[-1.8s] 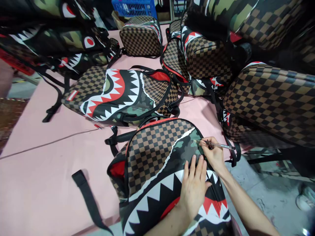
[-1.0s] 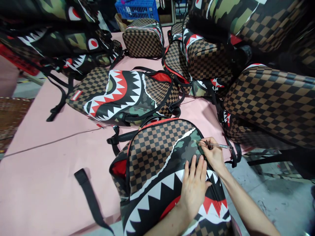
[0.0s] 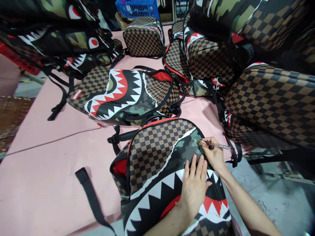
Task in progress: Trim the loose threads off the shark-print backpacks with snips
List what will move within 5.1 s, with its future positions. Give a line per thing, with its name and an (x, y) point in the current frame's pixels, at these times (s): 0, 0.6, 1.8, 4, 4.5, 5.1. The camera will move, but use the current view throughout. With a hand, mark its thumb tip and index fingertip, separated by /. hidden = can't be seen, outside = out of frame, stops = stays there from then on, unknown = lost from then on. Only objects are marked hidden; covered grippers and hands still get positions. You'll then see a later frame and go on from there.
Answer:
checkered shark-print backpack: (171, 184) (172, 184) (172, 185) (174, 206) (172, 186) (178, 211)
thin touch-up pen: (216, 145) (214, 144) (214, 145) (63, 167) (56, 164) (40, 159)
small black thread snips: (210, 145) (208, 145) (207, 146) (224, 205) (221, 177) (224, 193)
left hand: (212, 182)/(207, 161) (211, 181)/(206, 161) (212, 181)/(206, 161) (70, 146)/(79, 142) unknown
right hand: (202, 142)/(202, 142) (200, 143)/(199, 142) (199, 144)/(199, 143) (210, 206)/(209, 194) (208, 174)/(213, 185) (215, 192)/(216, 191)

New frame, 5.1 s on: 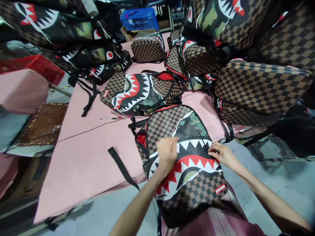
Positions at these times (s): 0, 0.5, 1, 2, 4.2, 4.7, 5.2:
checkered shark-print backpack: (183, 161) (186, 162) (185, 165) (189, 172) hidden hidden (173, 170)
small black thread snips: (215, 151) (213, 136) (212, 138) (216, 154) hidden hidden (209, 128)
left hand: (176, 141)/(178, 138) (201, 137)/(195, 136) unknown
right hand: (209, 151)/(210, 152) (206, 139)/(207, 133) (208, 141)/(207, 134) (212, 157)/(211, 158) unknown

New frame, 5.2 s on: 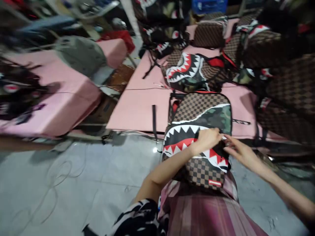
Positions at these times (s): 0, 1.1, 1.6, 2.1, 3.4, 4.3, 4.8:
checkered shark-print backpack: (198, 139) (202, 143) (205, 140) (201, 138) (201, 145) (204, 147) (209, 146)
small black thread snips: (241, 122) (241, 122) (242, 124) (246, 109) (245, 190) (214, 130) (216, 129)
left hand: (222, 137)/(218, 138) (225, 195)/(228, 186) (186, 128)/(190, 125) (189, 94)/(191, 101) (210, 135)/(203, 137) (185, 123)/(186, 122) (182, 110)/(182, 113)
right hand: (227, 158)/(225, 147) (233, 130)/(234, 131) (243, 126)/(242, 124) (248, 102)/(242, 108) (239, 190)/(236, 192) (214, 131)/(216, 130) (216, 130)/(216, 129)

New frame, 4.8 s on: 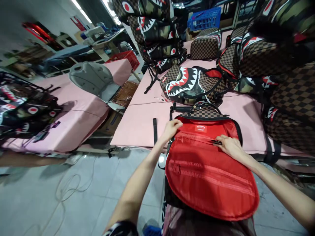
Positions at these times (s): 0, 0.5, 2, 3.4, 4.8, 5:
checkered shark-print backpack: (209, 163) (208, 165) (218, 169) (240, 198) hidden (282, 107)
small black thread snips: (216, 142) (216, 146) (288, 170) (285, 231) hidden hidden
left hand: (178, 124)/(179, 127) (186, 144)/(187, 146) (183, 166)/(189, 164) (241, 185)/(228, 176) (178, 92)/(182, 97) (204, 110)/(196, 117)
right hand: (216, 143)/(216, 142) (219, 146)/(217, 145) (277, 164)/(267, 149) (304, 220)/(277, 196) unknown

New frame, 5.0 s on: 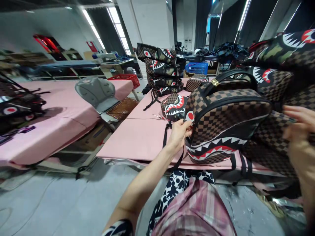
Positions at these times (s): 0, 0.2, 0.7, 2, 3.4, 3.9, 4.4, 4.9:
checkered shark-print backpack: (227, 121) (220, 122) (216, 123) (214, 147) (212, 182) (209, 177) stops
small black thread snips: hidden (254, 122) (243, 116) hidden (230, 225) hidden hidden hidden
left hand: (196, 121)/(192, 125) (193, 129)/(192, 133) (189, 148)/(191, 151) (219, 167)/(209, 161) (200, 200)/(199, 192) (187, 203)/(192, 210) (197, 211)/(198, 223) (201, 214)/(189, 223)

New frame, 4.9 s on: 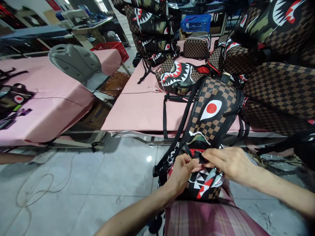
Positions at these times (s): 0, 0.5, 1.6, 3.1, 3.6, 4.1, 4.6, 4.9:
small black thread snips: hidden (199, 157) (217, 161) (214, 159) (228, 157) (218, 160) (219, 162) (223, 161)
left hand: (202, 161)/(192, 167) (201, 159)/(195, 162) (202, 157)/(203, 159) (202, 159)/(196, 164) (201, 159)/(189, 165) (201, 157)/(191, 165) (201, 157)/(189, 164) (201, 158)/(189, 164)
right hand: (212, 160)/(204, 158) (202, 151)/(196, 151) (213, 158)/(209, 155) (209, 154)/(206, 155) (218, 154)/(214, 154) (213, 155)/(210, 154) stops

